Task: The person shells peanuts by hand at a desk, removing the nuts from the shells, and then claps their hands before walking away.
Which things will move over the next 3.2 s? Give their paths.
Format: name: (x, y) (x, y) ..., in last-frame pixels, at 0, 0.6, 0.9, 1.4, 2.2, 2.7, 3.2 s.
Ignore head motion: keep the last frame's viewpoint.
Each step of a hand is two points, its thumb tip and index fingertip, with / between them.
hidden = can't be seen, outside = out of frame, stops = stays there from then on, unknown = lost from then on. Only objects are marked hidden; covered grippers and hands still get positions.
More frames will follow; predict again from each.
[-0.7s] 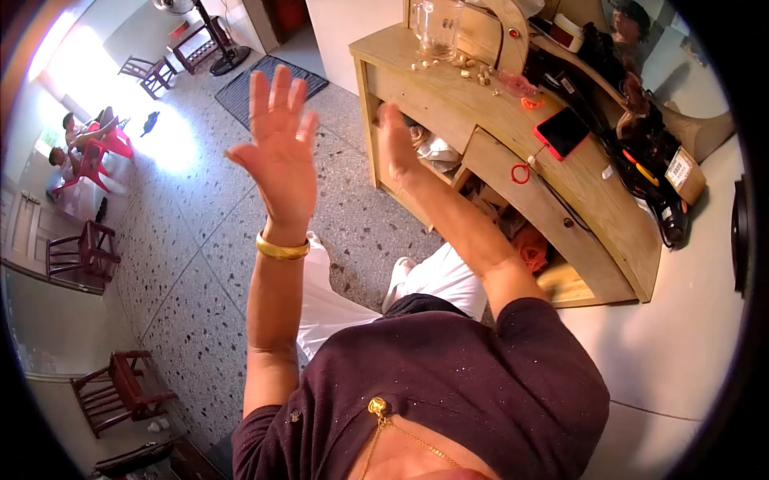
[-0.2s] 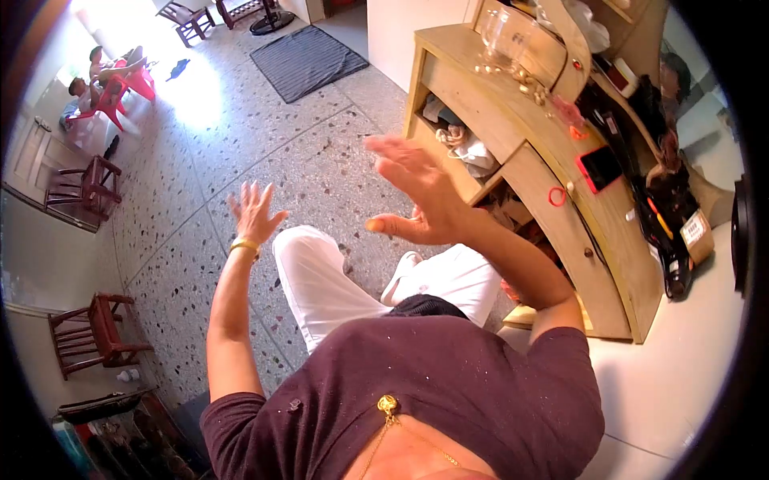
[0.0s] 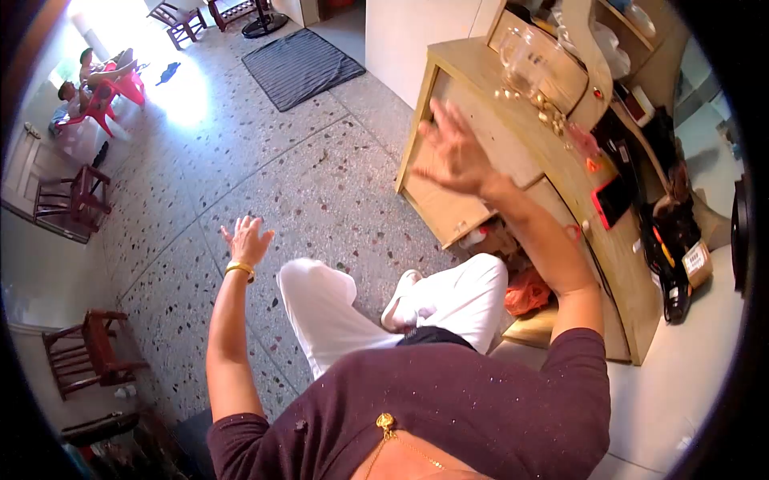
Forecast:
left hand: (270, 233)/(257, 218) (252, 214)/(246, 216) (230, 351)/(228, 357) (166, 182)/(165, 191) (167, 79)/(161, 88) (184, 30)/(189, 19) outside
right hand: (417, 165)/(424, 125) (431, 52)/(442, 42) (430, 51)/(451, 41) (409, 58)/(438, 49) outside outside outside

